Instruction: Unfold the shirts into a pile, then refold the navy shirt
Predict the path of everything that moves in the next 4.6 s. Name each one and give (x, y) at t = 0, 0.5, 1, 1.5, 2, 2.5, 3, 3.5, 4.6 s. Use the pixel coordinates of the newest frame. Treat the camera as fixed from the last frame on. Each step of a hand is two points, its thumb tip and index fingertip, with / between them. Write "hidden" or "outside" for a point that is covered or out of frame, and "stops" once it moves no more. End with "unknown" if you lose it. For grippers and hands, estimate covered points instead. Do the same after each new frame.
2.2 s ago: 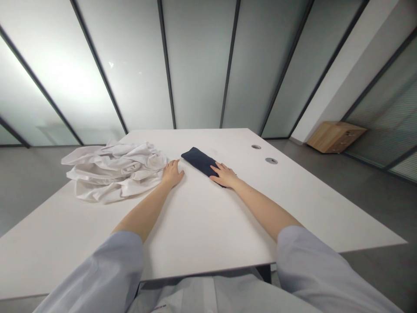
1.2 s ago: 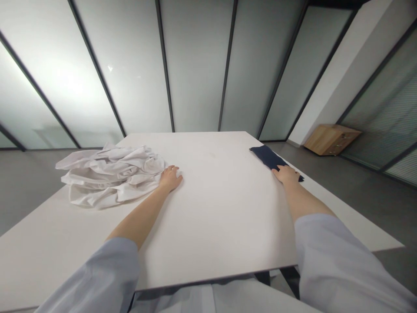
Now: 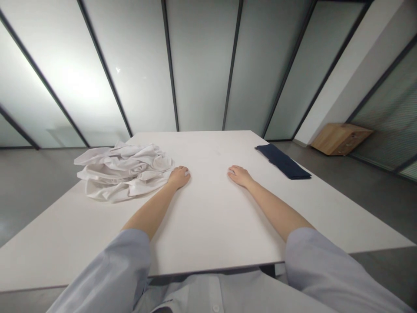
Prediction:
white button-up shirt: (132, 159) (132, 159) (132, 158) (135, 150) (219, 161) (222, 161) (221, 162) (215, 170) (219, 175)
left hand: (188, 174)/(188, 171) (188, 175)/(187, 171) (152, 151)/(143, 145) (132, 133)/(133, 137) (202, 167)/(198, 159) (196, 172)/(194, 166) (206, 175)/(198, 170) (200, 170)/(194, 164) (200, 178)/(204, 165)
right hand: (228, 173)/(227, 170) (228, 173)/(227, 170) (228, 173)/(227, 170) (228, 174)/(227, 170) (235, 164)/(235, 157) (229, 171)/(230, 169) (225, 171)/(228, 170) (209, 177)/(203, 179) (215, 182)/(218, 179)

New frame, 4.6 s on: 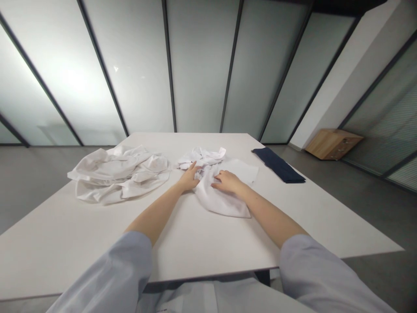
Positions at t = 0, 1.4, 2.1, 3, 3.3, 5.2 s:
white button-up shirt: (215, 177) (203, 176) (205, 177) (208, 187) (209, 192) (207, 191)
left hand: (196, 180)/(200, 167) (175, 166)/(172, 157) (190, 173)/(186, 166) (199, 170)/(199, 165) (199, 170)/(197, 167) (163, 146)/(151, 133)
right hand: (212, 185)/(214, 181) (210, 178)/(214, 171) (219, 172)/(223, 167) (224, 168)/(225, 164) (225, 168)/(224, 170) (256, 151)/(259, 146)

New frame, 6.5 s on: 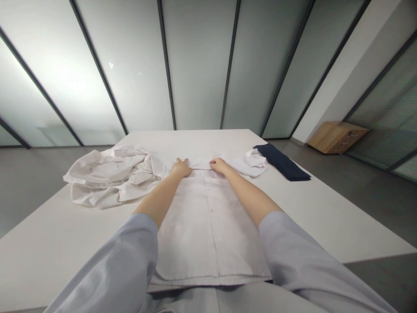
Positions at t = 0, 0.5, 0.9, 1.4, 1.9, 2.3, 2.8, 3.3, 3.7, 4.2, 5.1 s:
white button-up shirt: (210, 205) (209, 203) (210, 203) (211, 197) (216, 200) (216, 200) (215, 201) (215, 202) (214, 202) (213, 196) (212, 198)
left hand: (190, 170)/(187, 164) (191, 157)/(189, 147) (198, 174)/(194, 169) (177, 163)/(178, 151) (182, 169)/(181, 164) (198, 172)/(192, 164) (196, 171)/(186, 164) (199, 175)/(194, 167) (199, 176)/(193, 167) (194, 171)/(191, 167) (197, 177)/(193, 169)
right hand: (212, 166)/(209, 164) (209, 152)/(210, 146) (208, 175)/(211, 168) (219, 170)/(223, 165) (226, 173)/(229, 166) (225, 172)/(229, 166) (222, 171)/(232, 165) (224, 167)/(229, 162) (241, 161)/(242, 157) (223, 170)/(226, 166) (220, 175)/(222, 168)

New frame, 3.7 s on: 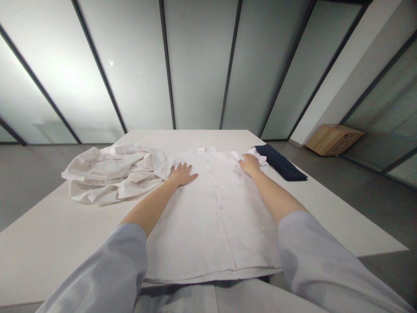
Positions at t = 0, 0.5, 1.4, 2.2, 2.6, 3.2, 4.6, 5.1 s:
white button-up shirt: (212, 201) (211, 195) (210, 197) (210, 196) (210, 196) (210, 196) (208, 196) (207, 183)
left hand: (197, 174)/(192, 166) (193, 170)/(190, 166) (196, 176)/(192, 168) (195, 174)/(192, 167) (195, 174)/(191, 168) (191, 167)/(192, 171) (178, 178)/(182, 182) (193, 176)/(193, 172)
right hand: (240, 161)/(241, 157) (222, 169)/(225, 166) (219, 175)/(220, 167) (249, 161)/(248, 158) (250, 155)/(251, 154) (213, 174)/(211, 172) (238, 163)/(235, 163) (227, 164)/(230, 160)

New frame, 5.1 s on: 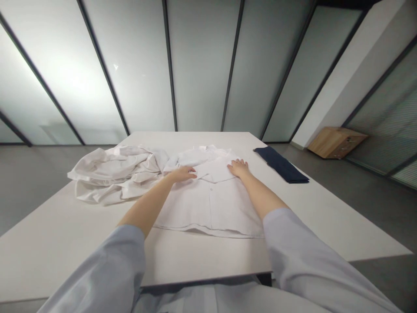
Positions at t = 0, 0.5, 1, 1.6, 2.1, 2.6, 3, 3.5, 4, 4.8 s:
white button-up shirt: (208, 184) (208, 184) (209, 187) (207, 188) (208, 189) (209, 190) (211, 190) (212, 193) (210, 196) (209, 196)
left hand: (195, 177)/(195, 174) (193, 174)/(192, 176) (190, 185)/(197, 176) (188, 187)/(193, 177) (192, 184)/(191, 184) (191, 186)/(195, 180) (191, 186)/(196, 181) (192, 187)/(194, 185) (190, 185)/(196, 178) (188, 189)/(192, 177)
right hand: (229, 166)/(232, 162) (219, 174)/(222, 168) (221, 174)/(223, 169) (226, 174)/(227, 170) (229, 171)/(235, 170) (232, 172)/(240, 169) (244, 164)/(244, 161) (249, 163)/(250, 160) (226, 162)/(223, 159) (226, 160)/(227, 155)

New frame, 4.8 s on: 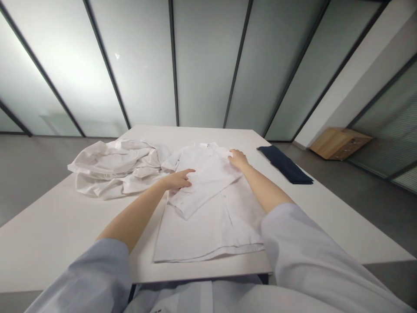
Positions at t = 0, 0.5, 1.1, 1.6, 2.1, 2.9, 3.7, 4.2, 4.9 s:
left hand: (190, 185)/(194, 174) (185, 187)/(192, 183) (195, 182)/(194, 172) (195, 182)/(193, 174) (173, 164)/(173, 158) (190, 167)/(188, 152) (204, 182)/(207, 175) (186, 171)/(186, 158) (180, 170)/(186, 166)
right hand: (229, 157)/(229, 152) (235, 166)/(239, 161) (225, 171)/(230, 165) (228, 173)/(230, 170) (229, 172)/(229, 170) (228, 173)/(227, 170) (205, 154)/(205, 158) (248, 169)/(247, 165) (235, 177)/(232, 169)

